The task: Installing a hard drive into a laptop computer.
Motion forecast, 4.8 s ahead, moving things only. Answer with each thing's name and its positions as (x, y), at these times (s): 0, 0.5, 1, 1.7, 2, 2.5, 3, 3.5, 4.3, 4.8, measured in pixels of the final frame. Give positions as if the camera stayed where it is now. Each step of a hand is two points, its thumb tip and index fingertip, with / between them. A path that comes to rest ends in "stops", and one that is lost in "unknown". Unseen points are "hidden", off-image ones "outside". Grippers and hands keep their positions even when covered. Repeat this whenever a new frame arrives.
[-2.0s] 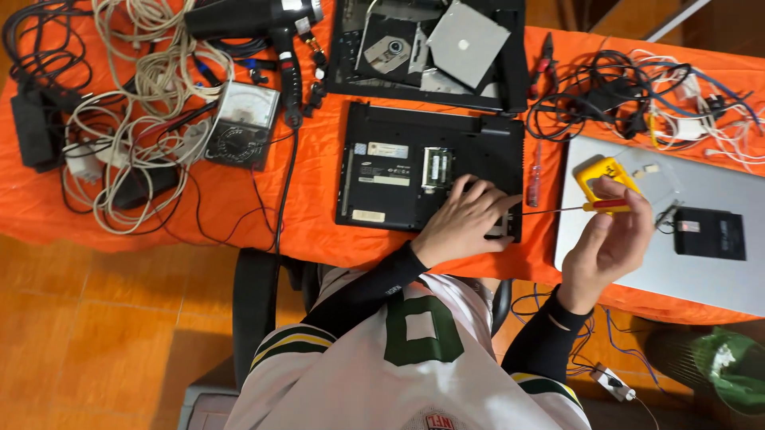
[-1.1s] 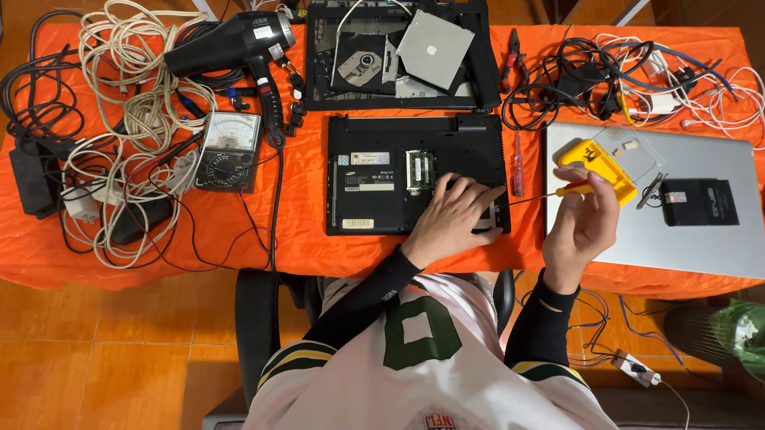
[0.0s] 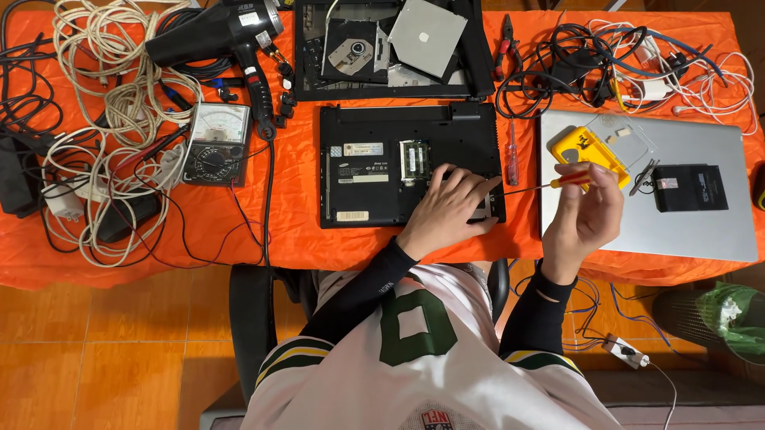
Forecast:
right hand: (568, 182)/(593, 166) (561, 175)/(585, 160) (566, 180)/(591, 164) (561, 181)/(584, 165) (566, 183)/(585, 166) (560, 181)/(586, 172) (557, 184)/(582, 173) (561, 184)/(584, 166) (576, 181)/(575, 168) (565, 175)/(569, 160)

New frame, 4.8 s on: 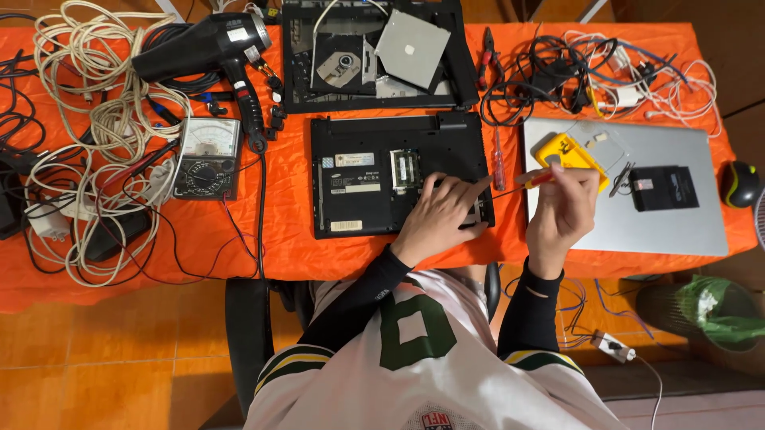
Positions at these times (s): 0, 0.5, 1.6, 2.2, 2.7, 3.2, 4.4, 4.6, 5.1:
yellow and red screwdriver: (528, 185) (527, 190) (537, 190) (544, 186) (552, 180) (542, 178) (528, 183) stops
left hand: (486, 227)/(486, 177) (487, 225)/(487, 177) (490, 226)/(491, 178) (492, 229)/(482, 162) (495, 222)/(476, 157) (492, 226)/(476, 160) (485, 230)/(478, 165) stops
right hand: (548, 181)/(552, 166) (545, 186)/(548, 174) (555, 191)/(566, 174) (554, 182)/(567, 167) (544, 178)/(574, 162) (548, 174)/(562, 153) (541, 180)/(545, 165) (532, 180)/(546, 168) (527, 180)/(543, 164)

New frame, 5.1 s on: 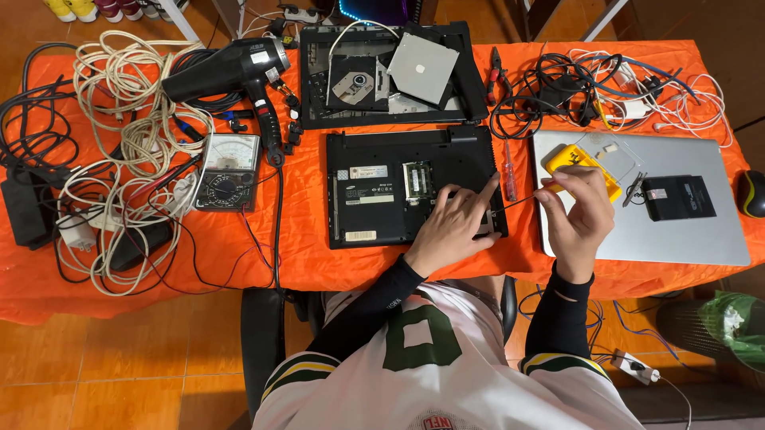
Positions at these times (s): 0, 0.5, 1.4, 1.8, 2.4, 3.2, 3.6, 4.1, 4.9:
yellow and red screwdriver: (540, 192) (544, 194) (552, 194) (552, 194) (559, 191) (546, 188) (548, 191) (547, 189) (701, 199)
right hand: (537, 189)/(554, 173) (542, 190)/(557, 179) (553, 189)/(567, 170) (557, 188)/(568, 170) (566, 188)/(570, 171) (550, 180)/(560, 165) (552, 181)/(563, 175) (545, 187)/(559, 167) (646, 181)/(650, 176)

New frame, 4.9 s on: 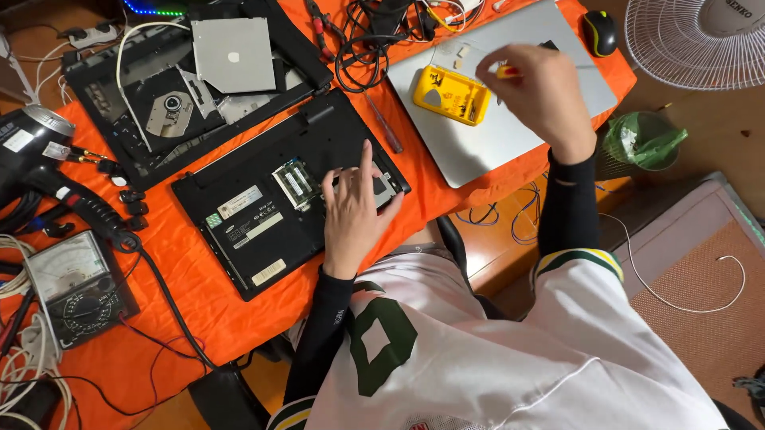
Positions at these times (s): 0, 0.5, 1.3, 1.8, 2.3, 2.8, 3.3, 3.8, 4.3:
yellow and red screwdriver: (532, 70) (518, 79) (521, 79) (512, 76) (518, 70) (517, 65) (521, 69) (524, 65) (487, 108)
left hand: (398, 192)/(364, 142) (397, 193)/(363, 143) (397, 192)/(365, 143) (397, 188)/(367, 140) (397, 189)/(366, 142) (397, 190)/(366, 143) (398, 191)/(369, 145) (401, 194)/(370, 145) (406, 170)/(395, 148)
right hand: (483, 75)/(484, 68) (471, 96)/(478, 91) (480, 102)/(477, 94) (473, 106)/(484, 96) (472, 103)/(485, 97) (480, 96)/(475, 89) (474, 97)/(482, 86) (479, 89)/(481, 78) (446, 142)/(446, 130)

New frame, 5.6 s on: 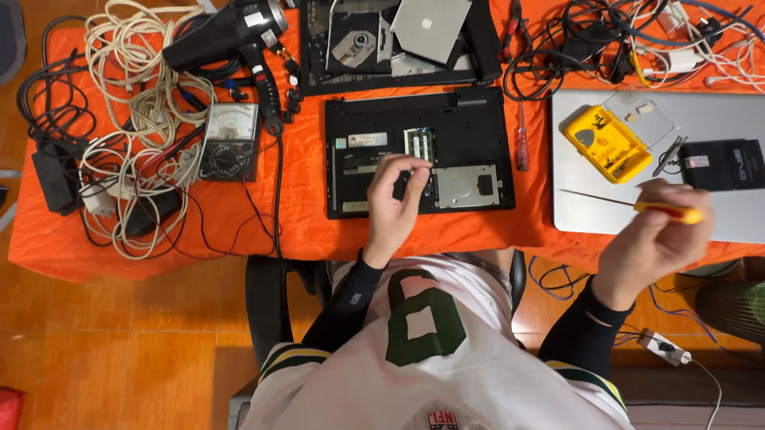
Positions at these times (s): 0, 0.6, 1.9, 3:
yellow and red screwdriver: (636, 205) (545, 205) (533, 183) (505, 139)
tiny screw: hidden (421, 171) (429, 174) (434, 160)
right hand: (655, 210)/(668, 195) (582, 223)/(583, 206) (570, 194)/(599, 166) (516, 132)/(554, 107)

